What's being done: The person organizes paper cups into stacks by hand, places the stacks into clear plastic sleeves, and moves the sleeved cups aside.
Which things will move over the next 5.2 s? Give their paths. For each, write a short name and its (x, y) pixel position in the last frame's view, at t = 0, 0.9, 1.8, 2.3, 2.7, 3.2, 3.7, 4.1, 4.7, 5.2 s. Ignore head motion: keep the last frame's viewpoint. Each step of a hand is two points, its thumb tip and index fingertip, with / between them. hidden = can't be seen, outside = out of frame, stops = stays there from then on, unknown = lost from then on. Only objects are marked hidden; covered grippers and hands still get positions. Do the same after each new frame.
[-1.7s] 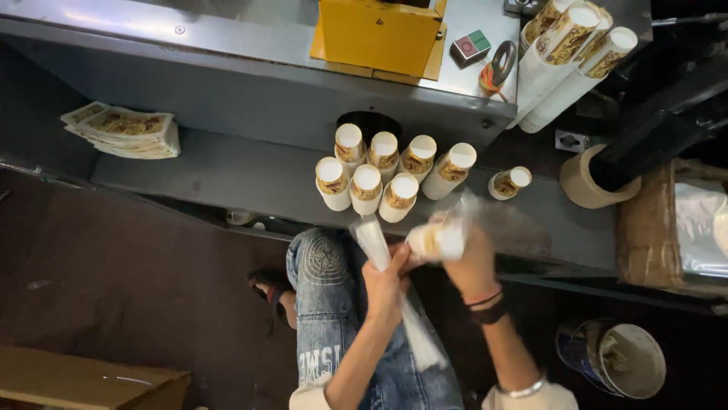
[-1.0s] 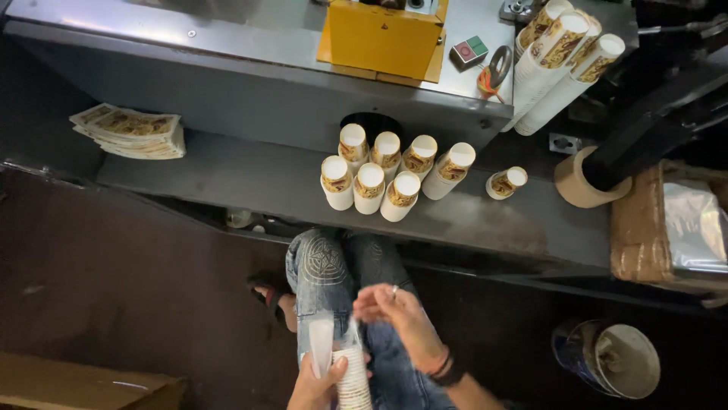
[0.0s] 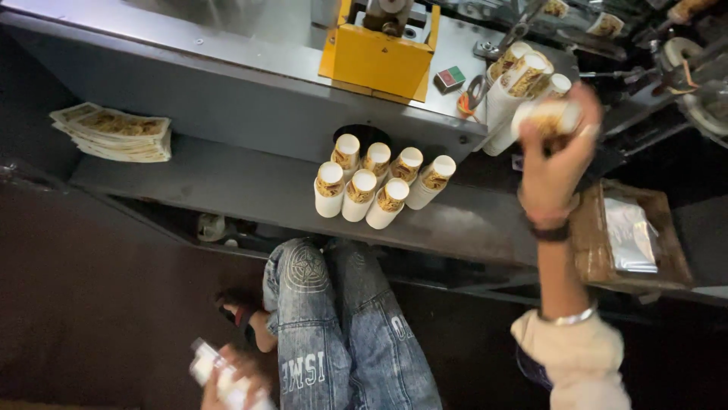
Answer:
bundle of clear plastic sleeves: (233, 385) (323, 336) (323, 347) (323, 347) (323, 348) (324, 349) (326, 348) (327, 348) (327, 347) (327, 340)
tall stack of paper cups: (512, 93) (523, 115) (440, 187) (443, 179) (450, 179) (510, 168) (445, 218) (445, 216) (440, 220) (440, 220)
short stack of paper cups: hidden hidden hidden hidden hidden hidden hidden (458, 206) (509, 201) (475, 191)
left hand: (213, 368)/(227, 351) (318, 300)/(328, 291) (318, 302)/(329, 293) (320, 302)/(330, 294) (320, 303)/(330, 295) (321, 304)/(330, 297) (325, 303)/(332, 295) stops
right hand: (522, 123)/(572, 94) (499, 119)/(560, 103) (414, 210)/(426, 188) (415, 209)/(428, 183) (417, 207)/(431, 174) (446, 201)/(470, 165) (434, 229)/(449, 205) (440, 225)/(459, 192) (490, 213)/(526, 184) (467, 208)/(491, 182)

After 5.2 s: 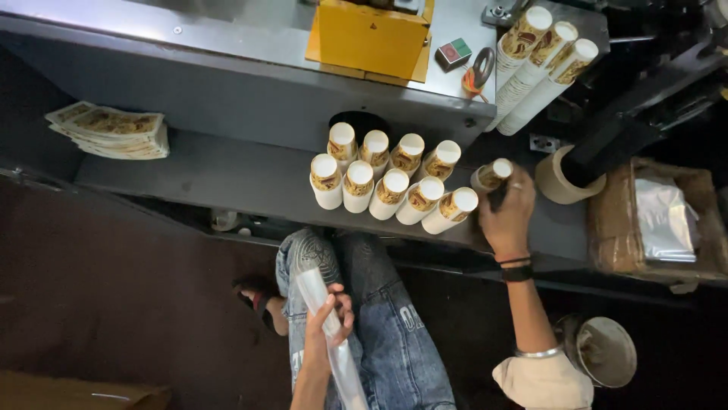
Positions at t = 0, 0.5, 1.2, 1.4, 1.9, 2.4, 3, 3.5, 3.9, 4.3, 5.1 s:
tall stack of paper cups: (450, 211) (459, 212) (473, 209) (530, 202) (476, 227) (477, 225) (467, 194) (466, 175) stops
tall stack of paper cups: (547, 88) (547, 88) (547, 88) (547, 88) (547, 88) (547, 88) (547, 88) (547, 88) (547, 88) (551, 97) (494, 197)
short stack of paper cups: (491, 175) (500, 175) (500, 175) (500, 175) (500, 175) (500, 175) (500, 175) (500, 175) (575, 121) (591, 73) hidden
right hand: (482, 195)/(510, 165) (447, 223)/(467, 201) (461, 216)/(487, 185) (506, 212)/(534, 184) (457, 235)/(478, 221) (455, 234)/(487, 205) (443, 211)/(465, 194) (474, 194)/(514, 169) (550, 125)/(583, 105) (554, 84)/(587, 71) (455, 223)/(478, 211)

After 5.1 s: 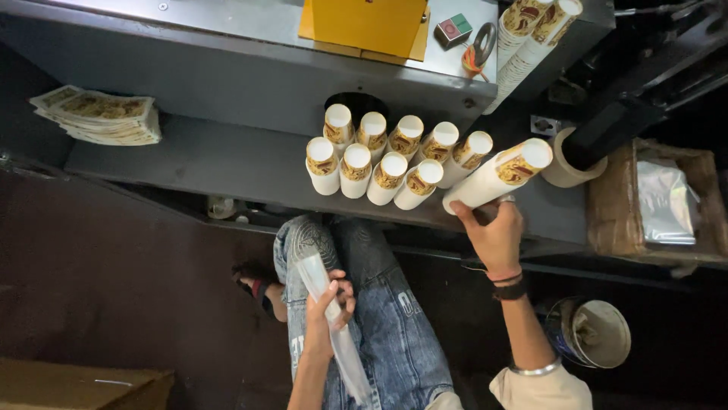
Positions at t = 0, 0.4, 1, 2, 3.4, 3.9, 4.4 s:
bundle of clear plastic sleeves: (333, 325) (333, 325) (332, 324) (322, 317) (330, 282) (348, 305) (369, 331)
tall stack of paper cups: (497, 178) (467, 184) (478, 172) (511, 153) stops
single clear plastic sleeve: hidden hidden hidden hidden (355, 252) (368, 295) (390, 363)
left hand: (333, 283)/(340, 274) (333, 282)/(340, 273) (332, 282)/(340, 273) (314, 289)/(327, 278) (346, 293)/(349, 286) unknown
right hand: (457, 205)/(481, 193) (451, 199)/(471, 179) (453, 198)/(471, 179) (491, 181)/(519, 159) (375, 254)/(372, 260) unknown

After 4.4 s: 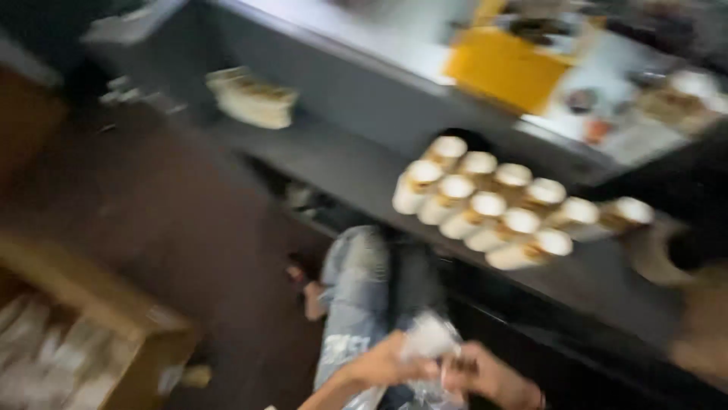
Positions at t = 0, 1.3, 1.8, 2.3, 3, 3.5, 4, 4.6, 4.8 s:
bundle of clear plastic sleeves: (423, 347) hidden hidden (334, 319) (395, 334) (357, 318) (347, 318) (415, 378) (411, 342)
single clear plastic sleeve: (435, 385) (399, 338) hidden hidden hidden hidden hidden hidden hidden
single clear plastic sleeve: hidden hidden hidden hidden hidden (411, 369) (337, 313) (432, 393) (435, 386)
right hand: (457, 368)/(457, 370) (423, 313)/(406, 314) (432, 324)/(426, 352) (419, 329)/(403, 325) (399, 339)/(399, 339) (431, 352)/(422, 352) (419, 324)/(408, 318) (425, 384)/(411, 359) (459, 370)/(448, 360)

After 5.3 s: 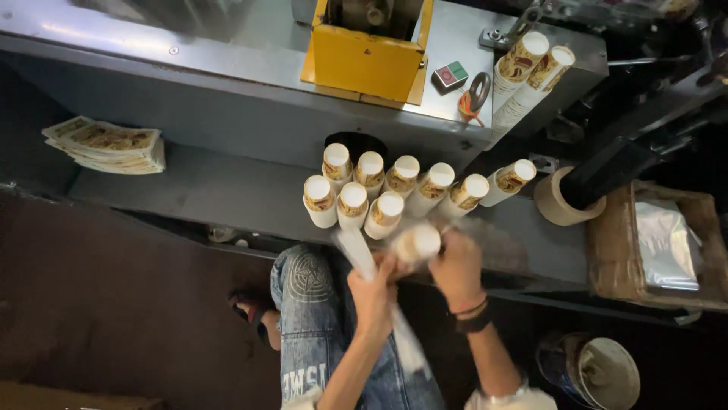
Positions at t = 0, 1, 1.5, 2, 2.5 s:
bundle of clear plastic sleeves: (381, 298) (310, 346) (313, 351) (316, 356) (316, 346)
stack of paper cups: (415, 245) (345, 373) hidden hidden hidden
single clear plastic sleeve: (427, 237) (341, 358) hidden hidden hidden
left hand: (393, 254)/(395, 253) (332, 356)/(337, 345) unknown
right hand: (433, 237)/(431, 225) (347, 330)/(335, 328) (338, 341)/(332, 324) (316, 375)/(314, 358) (346, 334)/(347, 340)

